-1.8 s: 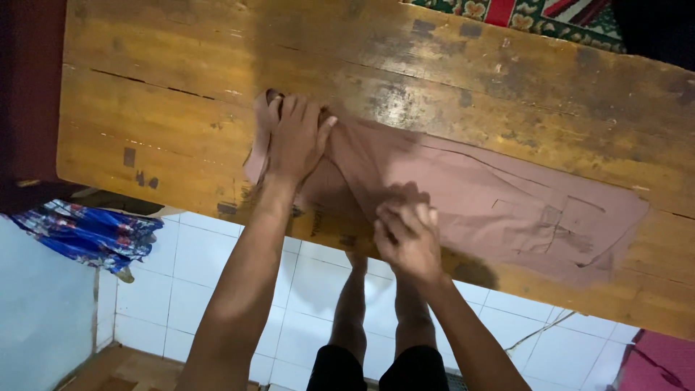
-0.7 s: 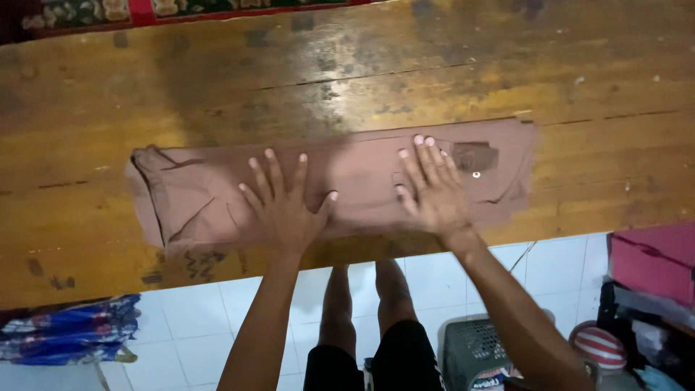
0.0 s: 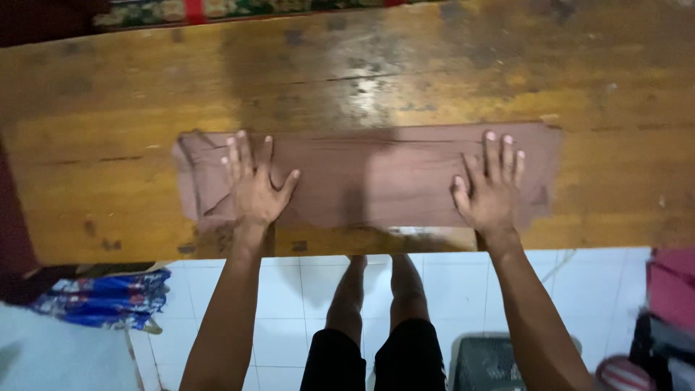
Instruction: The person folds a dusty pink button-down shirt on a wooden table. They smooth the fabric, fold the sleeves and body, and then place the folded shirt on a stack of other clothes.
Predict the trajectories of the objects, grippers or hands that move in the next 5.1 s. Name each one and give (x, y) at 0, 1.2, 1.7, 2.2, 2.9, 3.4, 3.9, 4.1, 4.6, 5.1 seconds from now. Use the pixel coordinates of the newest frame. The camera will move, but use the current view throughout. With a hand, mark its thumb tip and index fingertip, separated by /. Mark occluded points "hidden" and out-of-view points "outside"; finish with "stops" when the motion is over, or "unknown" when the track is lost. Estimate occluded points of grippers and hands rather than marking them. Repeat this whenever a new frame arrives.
dusty pink button-down shirt: (367, 178) (324, 176) (306, 187) (349, 183) (352, 183) (316, 183) (296, 185) stops
left hand: (293, 169)/(265, 136) (195, 188)/(196, 191) (198, 181)/(196, 176) (340, 192)/(316, 155) (474, 202)/(461, 159) (396, 156)/(401, 153) (295, 179)/(366, 154) (299, 164)/(323, 152) (347, 181)/(332, 163) (308, 172)/(293, 164)
right hand: (455, 178)/(463, 153) (450, 181)/(463, 153) (454, 181)/(462, 151) (494, 179)/(496, 170) (517, 192)/(525, 201) (381, 242)/(366, 225) (371, 194)/(379, 159) (355, 189)/(362, 157) (361, 184)/(364, 153) (407, 181)/(420, 176)

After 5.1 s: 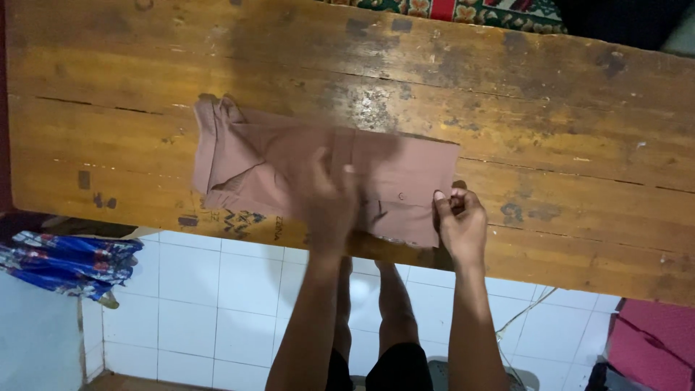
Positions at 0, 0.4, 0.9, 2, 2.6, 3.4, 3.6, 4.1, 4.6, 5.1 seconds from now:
dusty pink button-down shirt: (326, 174) (360, 179) (339, 177) (335, 162) (382, 172) (373, 168) (373, 168) (371, 168) (379, 169) (382, 162)
left hand: (351, 167)/(336, 156) (450, 195)/(443, 155) (396, 179)/(394, 140) (341, 176)/(314, 151) (339, 166)/(313, 151) (316, 149)/(306, 118) (314, 148)/(310, 139) (312, 147)/(304, 134) (330, 154)/(317, 138) (329, 148)/(310, 124)
right hand: (438, 196)/(451, 194) (479, 201)/(486, 199) (379, 191)/(384, 170) (384, 180)/(393, 168) (387, 252)/(382, 247) (397, 185)/(386, 171) (398, 182)/(387, 170) (397, 180)/(386, 168) (405, 174)/(401, 163) (424, 126)/(427, 108)

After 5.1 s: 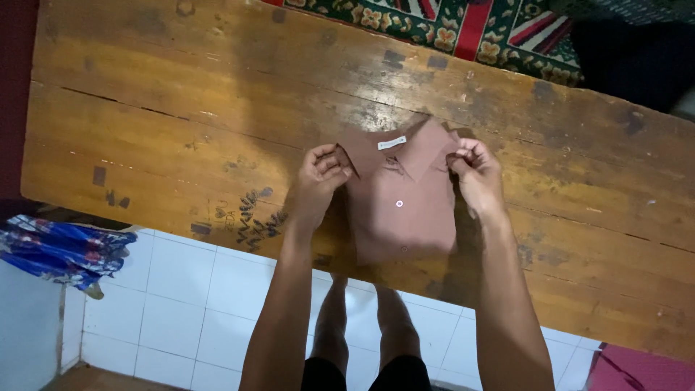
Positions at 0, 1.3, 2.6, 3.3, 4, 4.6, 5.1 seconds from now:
dusty pink button-down shirt: (400, 193) (397, 187) (396, 217) (362, 307) outside outside outside
left hand: (349, 173)/(331, 147) (390, 214)/(372, 184) (374, 264)/(347, 254) outside/(354, 384) outside outside outside
right hand: (444, 163)/(449, 146) (400, 205)/(412, 172) (442, 252)/(446, 242) (471, 278)/(428, 259) outside outside outside

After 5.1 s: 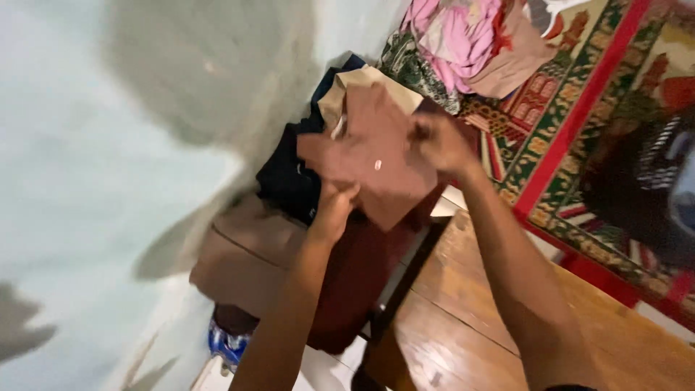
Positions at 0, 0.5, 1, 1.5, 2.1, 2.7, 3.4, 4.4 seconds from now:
dusty pink button-down shirt: (371, 157) (357, 109) (357, 111) (360, 103) (359, 102) (359, 111) (362, 117) (362, 120)
left hand: (364, 184)/(346, 159) (353, 129)/(343, 128) (348, 123)/(343, 125) (403, 107)/(412, 88) (363, 85)/(366, 69) (360, 99)/(360, 73) (352, 202)/(351, 161) (350, 204)/(351, 163)
right hand: (416, 154)/(399, 135) (388, 88)/(380, 77) (384, 88)/(383, 82) (412, 157)/(411, 145) (360, 121)/(380, 81) (355, 124)/(375, 86) (398, 130)/(402, 137) (394, 133)/(407, 136)

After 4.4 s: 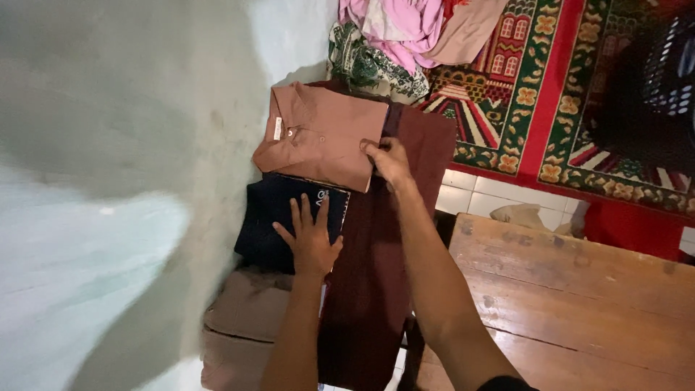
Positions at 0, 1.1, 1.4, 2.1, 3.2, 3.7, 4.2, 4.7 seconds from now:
left hand: (338, 238)/(324, 197) (337, 245)/(320, 197) (330, 250)/(295, 211) (346, 259)/(309, 215) (344, 262)/(326, 215) (384, 371)/(363, 331) outside outside
right hand: (360, 145)/(376, 139) (340, 218)/(351, 214) (345, 206)/(331, 213) (353, 209)/(328, 208) (348, 226)/(357, 204) (414, 303)/(418, 275) outside outside

